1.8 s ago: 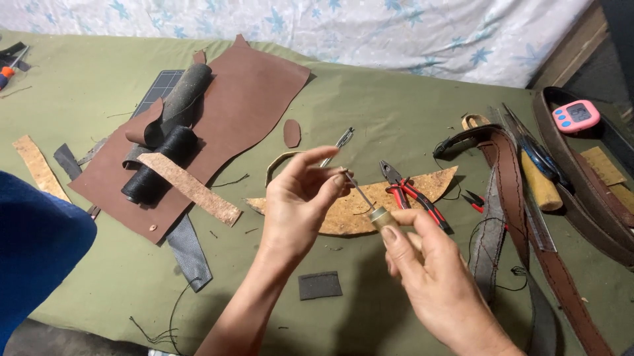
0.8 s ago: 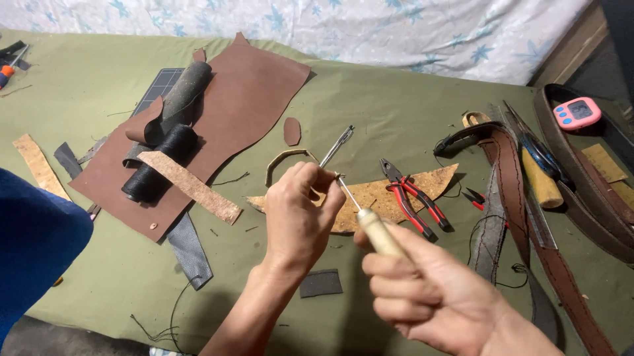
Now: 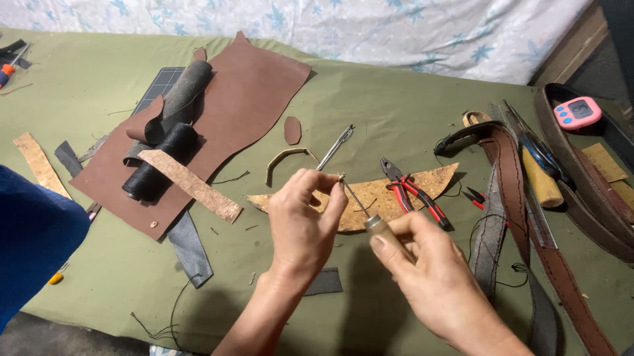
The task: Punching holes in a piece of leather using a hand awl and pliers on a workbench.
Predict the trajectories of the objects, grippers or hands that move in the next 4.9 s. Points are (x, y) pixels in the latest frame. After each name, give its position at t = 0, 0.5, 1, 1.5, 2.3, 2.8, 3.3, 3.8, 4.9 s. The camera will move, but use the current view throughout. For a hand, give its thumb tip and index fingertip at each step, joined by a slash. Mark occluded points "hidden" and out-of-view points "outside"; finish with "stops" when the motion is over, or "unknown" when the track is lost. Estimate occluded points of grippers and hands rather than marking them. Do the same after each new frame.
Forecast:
tiny tan leather piece: (340, 178) (353, 183) (343, 178) (337, 182) (342, 180) (336, 186) stops
left hand: (336, 184)/(337, 192) (347, 189)/(350, 194) (339, 183)/(339, 191) (334, 191)/(333, 202) (341, 188)/(339, 189) (331, 194)/(328, 195) (335, 194)/(331, 202) (330, 195)/(325, 203) (332, 194)/(331, 198)
right hand: (377, 240)/(381, 246) (374, 246)/(388, 240) (377, 233)/(390, 225) (376, 225)/(372, 237) (372, 226)/(382, 229) (364, 233)/(374, 234) (366, 234)/(376, 233) stops

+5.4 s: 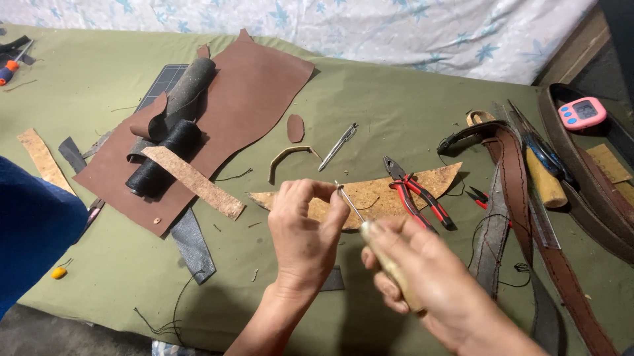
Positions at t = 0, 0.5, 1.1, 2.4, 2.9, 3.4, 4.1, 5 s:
left hand: (335, 195)/(333, 199) (337, 193)/(337, 198) (331, 193)/(328, 197) (328, 187)/(328, 194) (329, 184)/(334, 193) (337, 187)/(339, 198) (332, 188)/(337, 196) (337, 198)/(335, 204)
right hand: (374, 229)/(376, 233) (384, 215)/(362, 241) (373, 230)/(373, 256) (372, 235)/(369, 265) (381, 232)/(378, 258) (381, 226)/(379, 254) (391, 220)/(370, 255) (382, 231)/(374, 257)

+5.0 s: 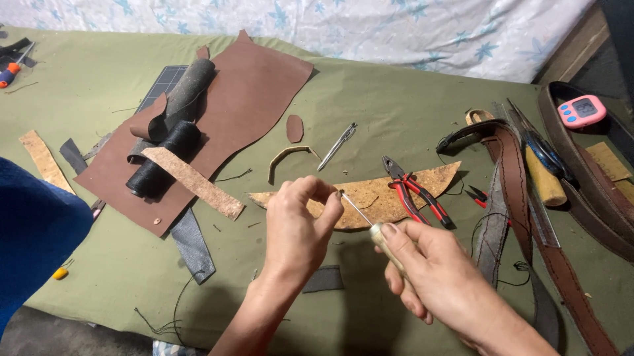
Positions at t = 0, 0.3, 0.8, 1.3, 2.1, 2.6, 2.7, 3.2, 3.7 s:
wooden-handled awl: (382, 239) (383, 242) (390, 244) (388, 224) (386, 267) (368, 270) (369, 264) (349, 254) (390, 208)
tiny tan leather piece: (340, 193) (346, 195) (353, 188) (356, 184) (362, 222) hidden hidden hidden hidden
left hand: (336, 195)/(334, 202) (341, 199)/(340, 203) (349, 192)/(352, 198) (353, 194)/(353, 191) (358, 222)/(362, 219) (344, 220)/(346, 218) (343, 216)/(343, 216) (319, 220)/(314, 219) (331, 200)/(341, 200)
right hand: (381, 228)/(374, 255) (390, 232)/(370, 254) (398, 228)/(369, 255) (392, 236)/(386, 222) (386, 268)/(373, 229) (359, 273)/(347, 217) (354, 264)/(347, 209) (338, 254)/(327, 210) (390, 211)/(391, 169)

